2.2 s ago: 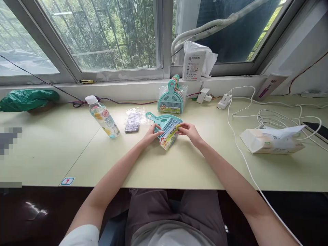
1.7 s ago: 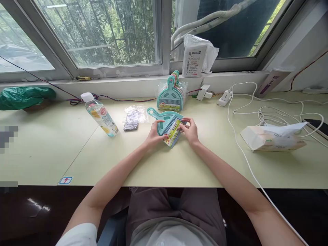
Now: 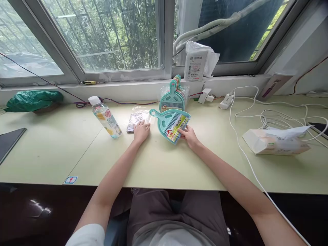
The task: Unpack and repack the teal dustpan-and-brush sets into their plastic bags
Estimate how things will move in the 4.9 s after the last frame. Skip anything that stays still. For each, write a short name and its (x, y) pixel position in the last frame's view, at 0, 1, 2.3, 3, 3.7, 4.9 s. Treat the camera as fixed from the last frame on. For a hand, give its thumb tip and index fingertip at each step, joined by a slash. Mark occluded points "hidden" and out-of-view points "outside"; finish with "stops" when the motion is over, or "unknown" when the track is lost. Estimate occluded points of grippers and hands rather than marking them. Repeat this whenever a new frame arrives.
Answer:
teal dustpan-and-brush set: (171, 123) (172, 123) (175, 117) (173, 122) (172, 121) (171, 120)
clear plastic bag: (140, 116) (140, 114) (139, 102) (145, 102) (160, 110) (162, 113)
left hand: (148, 128)/(150, 125) (145, 123)/(144, 120) (147, 126)/(149, 113) (152, 125)/(154, 114) (159, 129)/(164, 120) (162, 126)/(165, 121)

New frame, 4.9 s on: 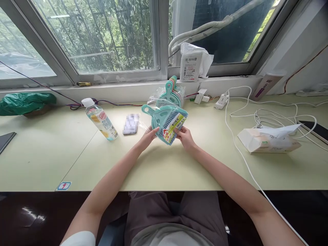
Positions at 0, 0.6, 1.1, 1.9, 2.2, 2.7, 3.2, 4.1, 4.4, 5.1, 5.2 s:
teal dustpan-and-brush set: (167, 121) (168, 120) (165, 124) (162, 126) (163, 126) (162, 128) (161, 129) (159, 131) stops
clear plastic bag: (158, 115) (159, 116) (158, 119) (156, 123) (157, 124) (156, 126) (155, 127) (153, 131) stops
colorful label card: (174, 127) (175, 126) (171, 130) (170, 133) (170, 133) (169, 133) (168, 133) (166, 136) stops
left hand: (158, 127)/(162, 123) (162, 130)/(162, 122) (162, 132)/(160, 124) (161, 137)/(164, 135) (162, 137)/(168, 127) (164, 136)/(167, 126) (163, 136)/(165, 125) (160, 135)/(163, 125) (159, 134)/(161, 123) stops
right hand: (174, 129)/(173, 127) (175, 128)/(175, 126) (171, 130)/(171, 129) (170, 132)/(169, 130) (170, 132)/(170, 130) (168, 134)/(168, 131) (168, 134)/(168, 130) (166, 137)/(165, 133) stops

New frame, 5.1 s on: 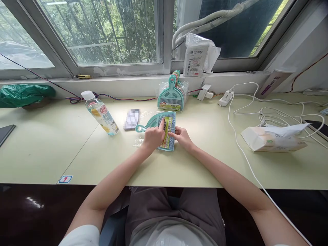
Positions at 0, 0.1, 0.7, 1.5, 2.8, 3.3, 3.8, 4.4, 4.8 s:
teal dustpan-and-brush set: (160, 128) (160, 128) (161, 127) (171, 117) (161, 120) (162, 122) (170, 117) stops
clear plastic bag: (154, 127) (154, 127) (156, 126) (165, 114) (160, 119) (161, 121) (168, 117) stops
colorful label card: (167, 133) (167, 133) (168, 132) (176, 124) (170, 127) (170, 128) (175, 124) stops
left hand: (162, 130)/(162, 118) (162, 130)/(162, 118) (165, 131)/(169, 122) (166, 126)/(168, 120) (138, 114)/(158, 112) (158, 124)/(167, 122) (146, 121)/(167, 118) (169, 128)/(171, 124) (168, 127)/(171, 124)
right hand: (168, 133)/(166, 129) (168, 133)/(166, 129) (169, 132)/(168, 129) (177, 123)/(177, 122) (173, 128)/(170, 124) (172, 129)/(169, 125) (177, 124)/(177, 122) stops

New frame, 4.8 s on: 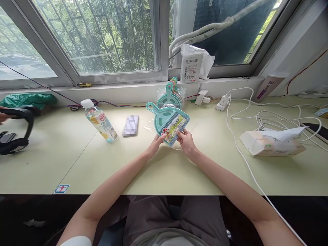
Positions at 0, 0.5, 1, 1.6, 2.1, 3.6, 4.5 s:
teal dustpan-and-brush set: (169, 123) (169, 123) (169, 123) (167, 120) (161, 118) (168, 126) (172, 123)
colorful label card: (174, 129) (174, 129) (174, 129) (171, 127) (164, 123) (171, 132) (174, 129)
left hand: (166, 133)/(169, 130) (167, 134)/(167, 128) (168, 135)/(167, 131) (163, 132)/(162, 126) (155, 128)/(158, 125) (165, 140)/(167, 133) (166, 135)/(161, 125)
right hand: (175, 129)/(176, 128) (175, 130)/(176, 128) (176, 130)/(176, 128) (175, 127)/(174, 130) (194, 119)/(187, 118) (183, 125)/(183, 126) (184, 124)/(185, 120)

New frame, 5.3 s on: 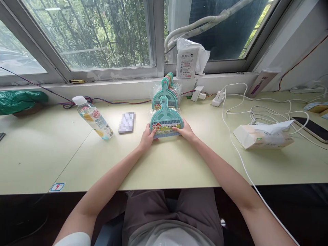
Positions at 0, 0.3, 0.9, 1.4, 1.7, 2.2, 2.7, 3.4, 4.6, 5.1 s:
teal dustpan-and-brush set: (166, 121) (166, 120) (199, 119) (207, 115) (211, 113) stops
clear plastic bag: (166, 123) (166, 122) (199, 121) (207, 116) (211, 114) stops
colorful label card: (167, 128) (167, 126) (199, 124) (206, 119) (211, 116) stops
teal dustpan: (165, 94) (165, 94) (165, 94) (165, 94) (165, 94) (162, 100) (161, 105) (149, 119) (148, 116) (156, 119)
teal brush with blue bristles: (165, 93) (165, 93) (165, 93) (165, 93) (165, 93) (162, 100) (162, 104) (150, 118) (149, 117) (158, 121)
clear plastic bag: (165, 94) (165, 94) (165, 94) (165, 94) (165, 94) (161, 102) (162, 107) (149, 123) (150, 119) (157, 124)
colorful label card: hidden hidden (162, 109) (162, 109) (162, 109) (163, 109) (163, 115) (154, 125) (180, 129) (179, 135)
left hand: (158, 129)/(156, 125) (161, 131)/(155, 124) (153, 127)/(156, 126) (155, 132)/(160, 133) (155, 132)/(160, 133) (156, 132)/(160, 134) (151, 127)/(152, 122) (145, 122)/(145, 121) (143, 123)/(141, 117) (151, 126)/(150, 119)
right hand: (172, 127)/(176, 120) (172, 127)/(176, 120) (205, 123)/(209, 123) unknown

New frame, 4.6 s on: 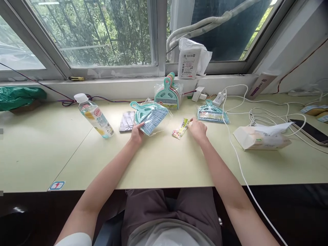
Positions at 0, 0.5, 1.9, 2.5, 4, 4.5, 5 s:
teal dustpan: (150, 115) (159, 119) (172, 121) (162, 123) (164, 140) (166, 143) (166, 144)
teal brush with blue bristles: (151, 117) (160, 121) (173, 123) (164, 124) (188, 129) (193, 133) (193, 135)
clear plastic bag: (152, 119) (159, 123) hidden (132, 119) stops
left hand: (145, 123)/(143, 117) (152, 126)/(151, 118) unknown
right hand: (188, 125)/(190, 122) (168, 125)/(168, 128) (183, 122)/(184, 119) (175, 122)/(176, 119) (182, 114)/(179, 122) (186, 124)/(188, 126) (187, 128)/(189, 127)

